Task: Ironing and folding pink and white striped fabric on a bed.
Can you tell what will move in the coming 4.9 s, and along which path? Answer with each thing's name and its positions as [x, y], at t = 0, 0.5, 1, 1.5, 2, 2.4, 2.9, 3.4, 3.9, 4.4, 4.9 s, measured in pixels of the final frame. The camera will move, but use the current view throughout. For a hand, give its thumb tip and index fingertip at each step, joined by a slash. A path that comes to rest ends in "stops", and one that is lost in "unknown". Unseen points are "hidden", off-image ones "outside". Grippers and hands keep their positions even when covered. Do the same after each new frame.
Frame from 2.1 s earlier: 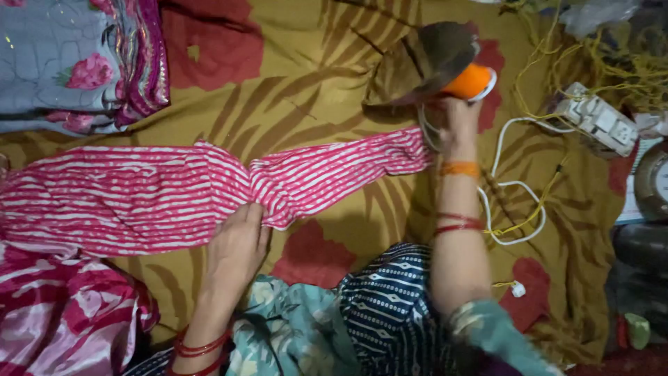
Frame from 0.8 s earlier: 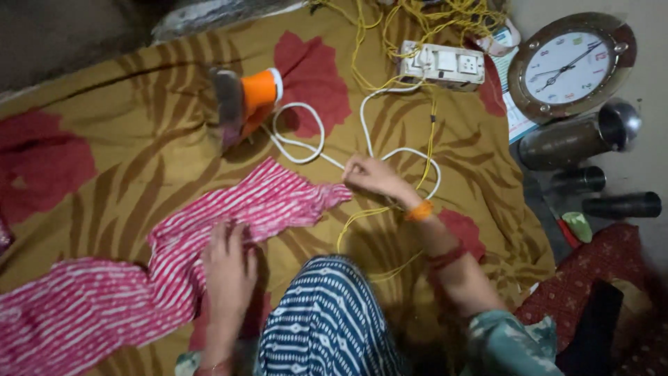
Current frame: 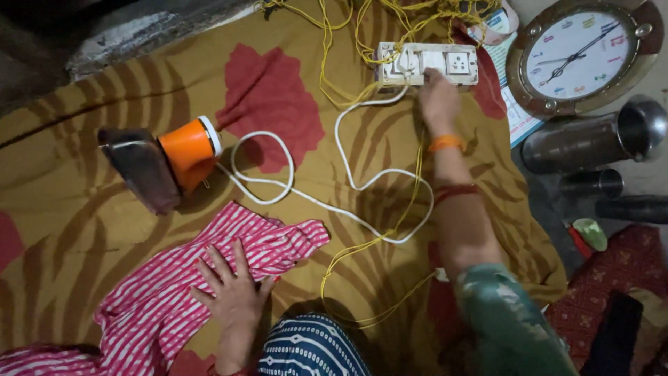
pink and white striped pants: [172, 298] [172, 298] [172, 298] [172, 298] outside outside outside outside outside outside outside
left hand: [274, 277]/[234, 240] [277, 275]/[238, 238] [280, 275]/[239, 237] [273, 275]/[232, 238] [217, 331]/[192, 293] outside outside outside outside outside outside
right hand: [426, 88]/[430, 66] [416, 95]/[426, 44] [424, 101]/[436, 57] [425, 92]/[430, 67] [246, 267]/[252, 224] [264, 277]/[248, 252] [303, 220]/[298, 195] [190, 303]/[174, 285] [246, 286]/[233, 274] [287, 196]/[287, 185] [273, 286]/[265, 266]

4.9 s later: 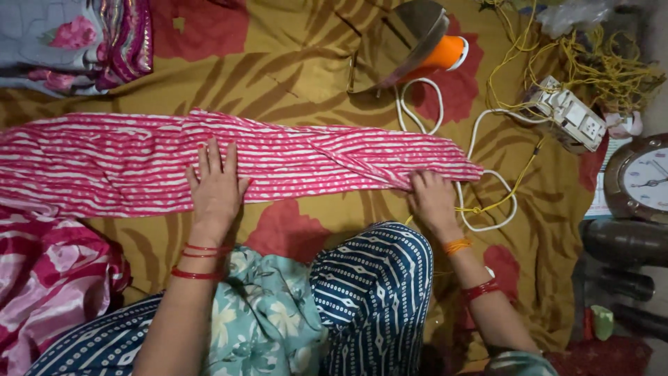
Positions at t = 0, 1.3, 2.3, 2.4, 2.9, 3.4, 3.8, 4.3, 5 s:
pink and white striped pants: [219, 159] [163, 168] [176, 164] [176, 165] [224, 165] [177, 175] [193, 171] [163, 93] [98, 35]
left hand: [250, 179]/[230, 142] [245, 151]/[272, 140] [121, 187]/[68, 181] [168, 175]/[155, 155] [245, 192]/[235, 162] [78, 186]/[56, 165] [84, 185]/[97, 175] [151, 140]/[127, 115] outside
right hand: [407, 193]/[411, 176] [316, 148]/[301, 130] [300, 161]/[314, 151] [295, 169]/[302, 164] [319, 154]/[323, 142] [169, 170]/[172, 159] [213, 179]/[220, 171] [49, 107]/[62, 89] [149, 146]/[149, 127]

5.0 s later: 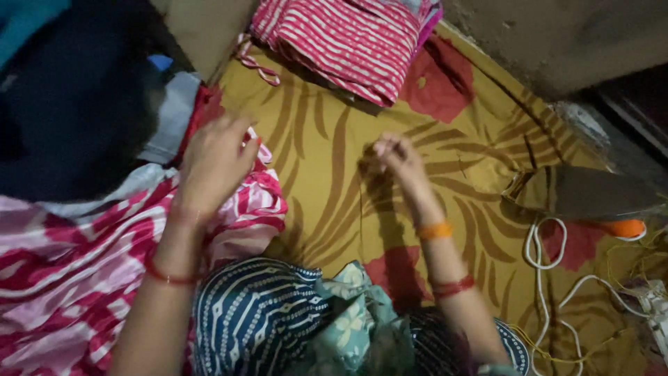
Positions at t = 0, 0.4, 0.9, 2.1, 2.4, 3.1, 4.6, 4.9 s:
pink zigzag satin fabric: [89, 266] [89, 266] [28, 294] [17, 356] [25, 292] [60, 275] [59, 262] [142, 277]
left hand: [257, 142]/[251, 122] [210, 243]/[195, 209] [195, 314]/[162, 263] [321, 325]/[300, 266] [96, 263]/[75, 249] outside [161, 218]/[162, 203] [393, 316]/[413, 306]
right hand: [379, 152]/[381, 138] [281, 246]/[280, 205] [337, 199]/[319, 195] [356, 263]/[355, 222] [340, 282]/[337, 240] [417, 276]/[418, 252] [378, 279]/[378, 257] [370, 259]/[371, 237]

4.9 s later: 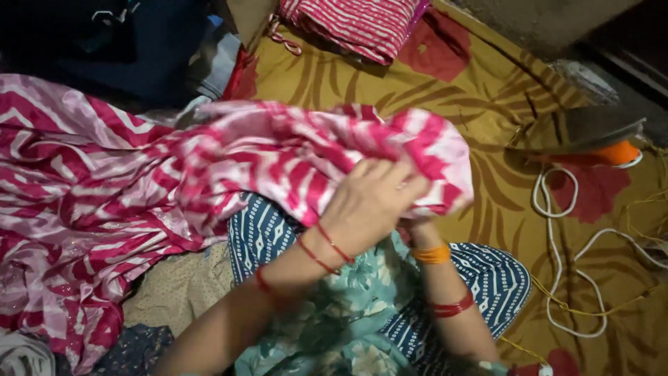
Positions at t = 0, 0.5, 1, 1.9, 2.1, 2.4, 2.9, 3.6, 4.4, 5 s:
pink zigzag satin fabric: [198, 178] [256, 169] [314, 158] [315, 129] [293, 128] [323, 129] [282, 106] [302, 119] [315, 126] [334, 121]
left hand: [403, 199]/[420, 182] [295, 162]/[295, 159] [353, 183]/[360, 122] [265, 83]/[248, 44] [330, 117]/[335, 105] [373, 164]/[370, 134] unknown
right hand: [387, 197]/[389, 178] [566, 188]/[580, 171] [659, 160]/[634, 131] [610, 223]/[619, 200] [598, 232]/[603, 216] [648, 239]/[656, 217] [585, 237]/[608, 211] [454, 175]/[456, 174] [430, 173]/[443, 150] [592, 229]/[592, 209]

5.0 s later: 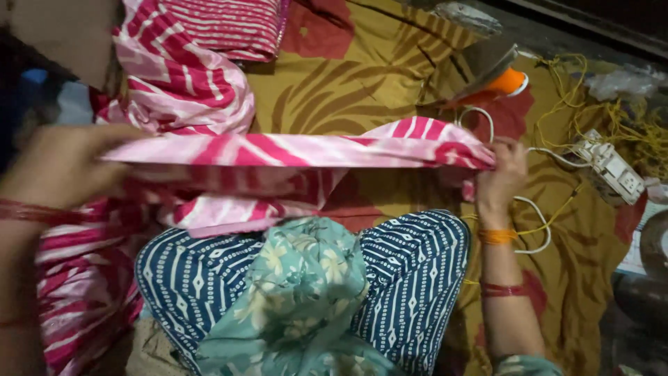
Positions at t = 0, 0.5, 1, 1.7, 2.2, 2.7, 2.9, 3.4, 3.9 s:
pink zigzag satin fabric: [193, 151] [257, 101] [239, 141] [237, 170] [268, 96] [268, 122] [267, 122] [265, 128] [242, 138]
right hand: [492, 165]/[486, 147] [565, 111]/[537, 121] [471, 197]/[454, 189] [530, 248]/[511, 235] [628, 90]/[625, 88] [473, 189]/[455, 173] [451, 192]/[435, 180] [441, 216]/[432, 212] [463, 218]/[465, 211]

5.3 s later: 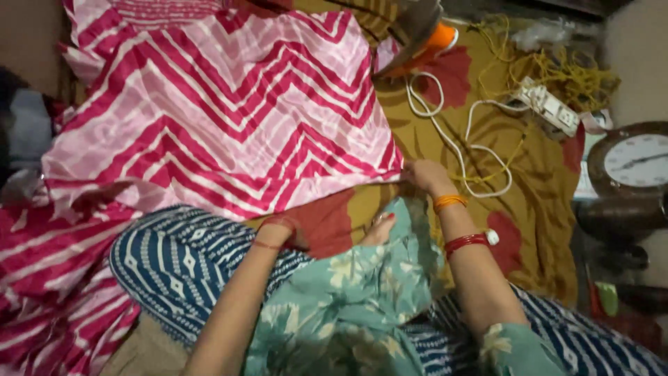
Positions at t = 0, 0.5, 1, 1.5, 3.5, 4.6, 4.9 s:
orange and white clothes iron: [415, 44] [415, 44] outside outside hidden [455, 10] [455, 10]
pink zigzag satin fabric: [209, 125] [204, 136] [204, 136] [204, 136] [251, 60] [256, 145] [251, 156]
left hand: [303, 245]/[296, 237] [311, 156]/[311, 134] [297, 137]/[289, 110] [289, 136]/[283, 111] unknown
right hand: [403, 176]/[403, 170] [424, 117]/[426, 109] [411, 57]/[414, 56] [472, 13]/[474, 8] [525, 113]/[525, 105] [452, 218]/[445, 215] [440, 216]/[435, 215]

